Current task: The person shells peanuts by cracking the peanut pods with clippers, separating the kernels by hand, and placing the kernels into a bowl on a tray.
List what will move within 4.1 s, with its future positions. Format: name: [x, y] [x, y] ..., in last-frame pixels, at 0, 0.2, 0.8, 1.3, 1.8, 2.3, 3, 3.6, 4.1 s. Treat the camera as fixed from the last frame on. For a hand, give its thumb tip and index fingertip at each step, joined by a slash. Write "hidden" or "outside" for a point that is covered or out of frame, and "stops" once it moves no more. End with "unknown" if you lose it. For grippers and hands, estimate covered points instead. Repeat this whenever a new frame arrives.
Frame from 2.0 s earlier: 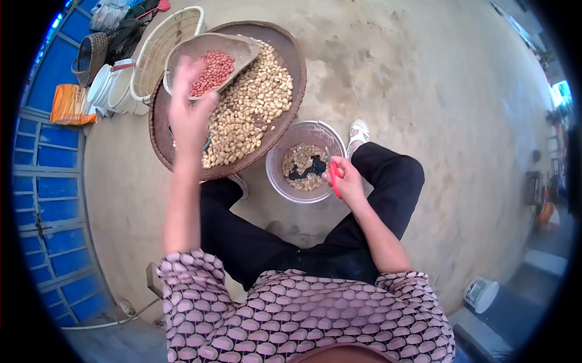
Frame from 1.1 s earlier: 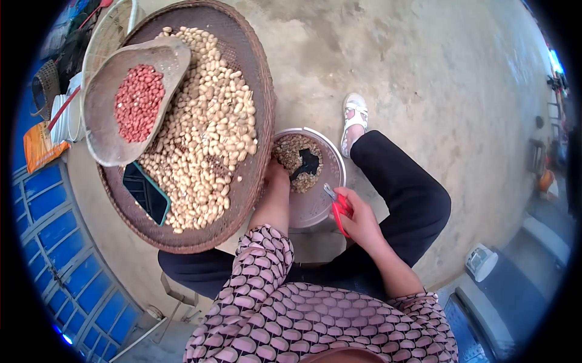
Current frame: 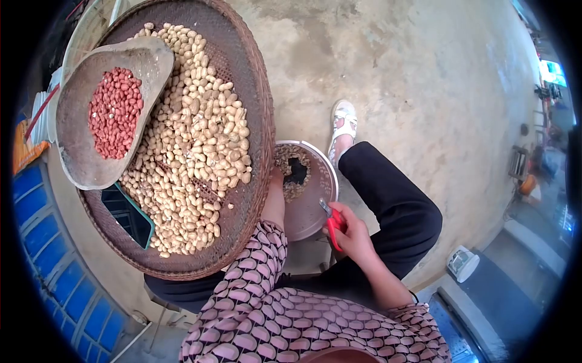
red-handled clippers: [333, 222] [332, 224] [330, 235] [323, 251] [313, 252] [303, 250] [304, 250] [303, 265] [301, 272]
left hand: [269, 165]/[270, 163] [267, 166]/[269, 164] [276, 184]/[277, 186] [284, 240]/[290, 226] [219, 329]/[226, 316] [204, 229]/[205, 213] [231, 306]/[227, 304] [261, 256]/[261, 249] [271, 248]/[270, 238]
right hand: [329, 229]/[332, 208] [329, 230]/[331, 209] [326, 244]/[332, 223] [311, 257]/[315, 235] [306, 256]/[316, 234] [299, 256]/[302, 237] [299, 255]/[301, 237] [292, 273]/[294, 251] [294, 283]/[296, 259]

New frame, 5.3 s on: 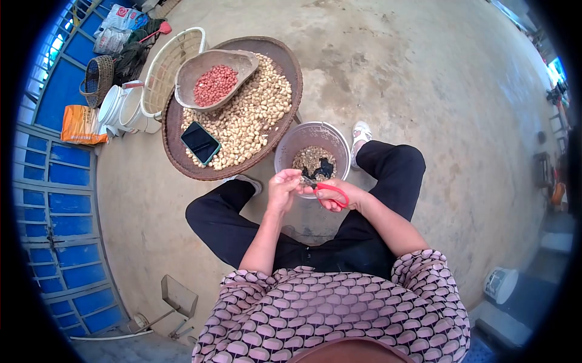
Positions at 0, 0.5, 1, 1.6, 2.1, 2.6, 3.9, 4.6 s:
red-handled clippers: [324, 190] [324, 180] [327, 182] [325, 183] [323, 177] [318, 184] [322, 188] [322, 183]
left hand: [298, 177]/[299, 172] [291, 174]/[286, 163] [280, 159]/[286, 154] [256, 126]/[255, 125] [296, 174]/[297, 166] stops
right hand: [317, 194]/[307, 193] [316, 189]/[324, 163] [321, 189]/[329, 168] [323, 187]/[325, 170] [315, 183]/[317, 166] [316, 193]/[316, 171] [314, 194]/[313, 180] [313, 192]/[318, 171]

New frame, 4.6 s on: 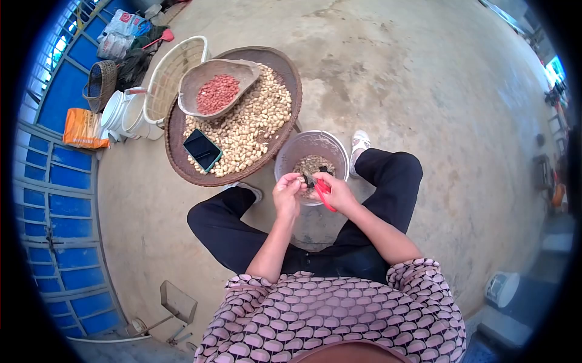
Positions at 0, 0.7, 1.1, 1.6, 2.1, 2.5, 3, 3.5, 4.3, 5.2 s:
red-handled clippers: [321, 190] [325, 182] [327, 181] [331, 177] [317, 185] [333, 177] [326, 181] [324, 186] [321, 191] [321, 191]
peanut pod: [303, 184] [316, 186] [320, 187] [316, 183] [318, 182] [320, 181] hidden hidden hidden hidden
left hand: [297, 180]/[297, 174] [314, 187]/[314, 182] [319, 186]/[321, 182] [312, 182]/[315, 178] [309, 180]/[316, 175] [311, 183]/[319, 179] [252, 155]/[266, 156] [223, 96]/[218, 84] [259, 131]/[260, 127] [263, 116]/[262, 113]
right hand: [312, 199]/[317, 178] [318, 188]/[322, 166] [319, 186]/[326, 164] [323, 183]/[325, 163] [317, 185]/[314, 171] [325, 181]/[328, 163] [318, 187]/[328, 172] [319, 190]/[325, 176] [321, 195]/[320, 181] [321, 194]/[320, 182]

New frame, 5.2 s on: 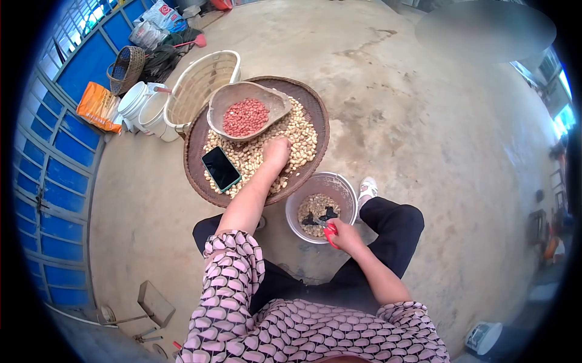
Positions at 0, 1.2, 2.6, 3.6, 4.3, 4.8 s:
red-handled clippers: [329, 231] [330, 229] [339, 224] [343, 221] stops
left hand: [287, 150]/[286, 147] [314, 215]/[317, 210] [326, 221]/[327, 217] [322, 223]/[324, 217] [322, 220]/[327, 216] [314, 226]/[319, 220]
right hand: [329, 235]/[330, 223] [328, 233]/[333, 214] [330, 224]/[337, 207] [332, 222]/[336, 207] [329, 225]/[334, 206] [335, 219]/[344, 202]

